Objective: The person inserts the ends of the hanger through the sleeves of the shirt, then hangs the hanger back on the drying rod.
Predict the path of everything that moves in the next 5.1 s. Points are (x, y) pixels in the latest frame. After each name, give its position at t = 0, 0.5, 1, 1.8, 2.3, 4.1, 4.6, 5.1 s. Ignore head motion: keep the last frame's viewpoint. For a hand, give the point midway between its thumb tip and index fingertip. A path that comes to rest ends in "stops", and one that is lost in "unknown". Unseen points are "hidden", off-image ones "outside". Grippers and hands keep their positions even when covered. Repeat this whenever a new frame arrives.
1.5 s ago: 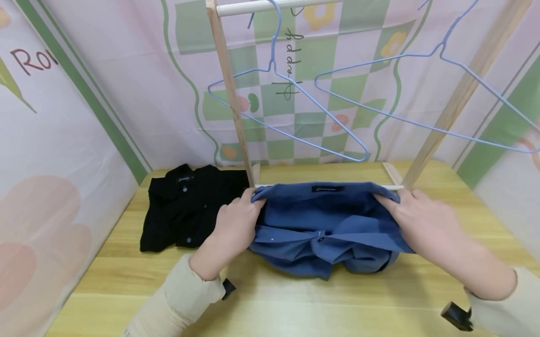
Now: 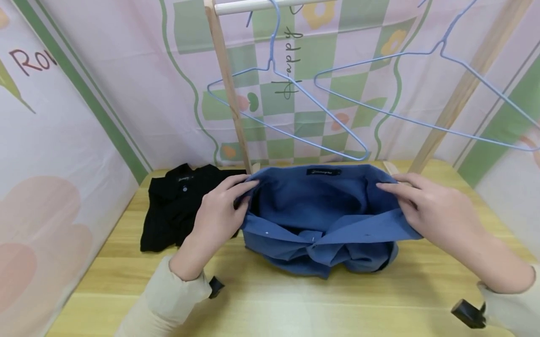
left hand: (265, 190) (259, 192) (266, 203) (269, 204) stops
right hand: (398, 190) (396, 188) (397, 200) (382, 206) (392, 192) unknown

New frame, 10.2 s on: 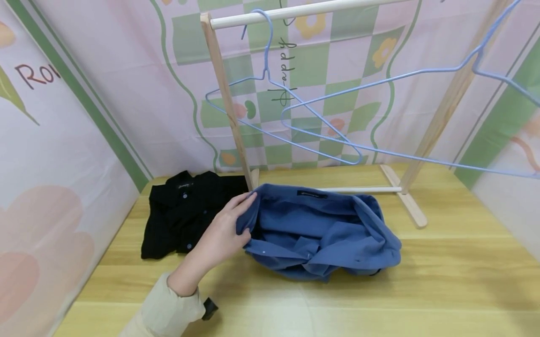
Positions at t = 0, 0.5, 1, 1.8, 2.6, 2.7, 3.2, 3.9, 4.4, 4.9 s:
blue collared shirt: (319, 232) (319, 232) (317, 232) (318, 232) (319, 232) (319, 232) (321, 233) (320, 236) (319, 238) (316, 243)
light blue wire hanger: hidden hidden (394, 151) (362, 169) (338, 174) (336, 174) (326, 177) (315, 185) (306, 192) (302, 190)
left hand: (264, 211) (263, 205) (261, 206) (262, 204) (265, 205) (265, 205) (270, 206) (277, 210) (287, 213) (299, 222)

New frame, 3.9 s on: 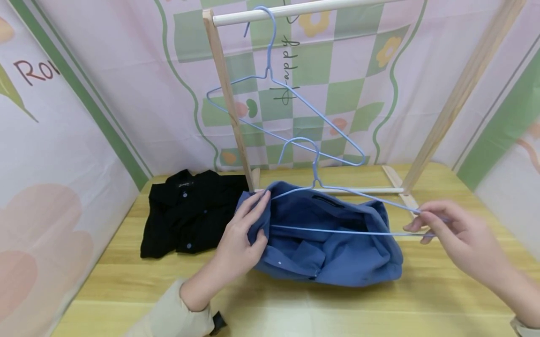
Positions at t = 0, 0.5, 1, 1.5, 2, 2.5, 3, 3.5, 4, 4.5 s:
blue collared shirt: (322, 238) (321, 240) (318, 245) (316, 246) stops
light blue wire hanger: (316, 185) (307, 193) (304, 191) (302, 191) (301, 190) (299, 193) (290, 197) (288, 201) (287, 198) (282, 198)
left hand: (279, 210) (288, 214) (301, 223) (302, 224) (306, 231) (288, 207) (295, 201) (306, 200) (305, 197) (301, 197)
right hand: (430, 216) (424, 222) (414, 224) (411, 231) (405, 229) (403, 229) (400, 229) (397, 230) (395, 227) (395, 233)

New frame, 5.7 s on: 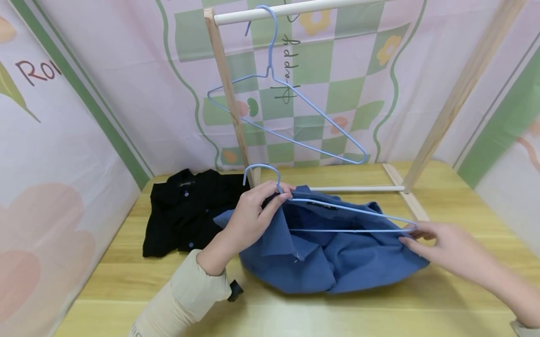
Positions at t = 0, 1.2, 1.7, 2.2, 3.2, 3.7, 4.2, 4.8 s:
blue collared shirt: (322, 244) (336, 236) (340, 233) (345, 235) (336, 235) (323, 235) (320, 237) (315, 237)
light blue wire hanger: (284, 197) (286, 195) (292, 194) (300, 197) (296, 191) (288, 188) (288, 192) (279, 193)
left hand: (301, 196) (302, 197) (306, 198) (315, 200) (312, 192) (308, 187) (310, 184) (299, 184)
right hand: (412, 241) (444, 219) (450, 224) (449, 233) (428, 240) (387, 251) (360, 258) (371, 234)

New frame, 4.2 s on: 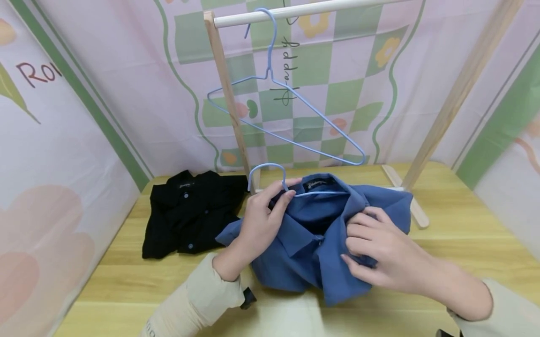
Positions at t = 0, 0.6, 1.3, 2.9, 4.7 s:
left hand: (309, 185) (298, 185) (294, 198) (278, 200) (287, 193)
right hand: (359, 258) (369, 235) (368, 206) (391, 192) (404, 188)

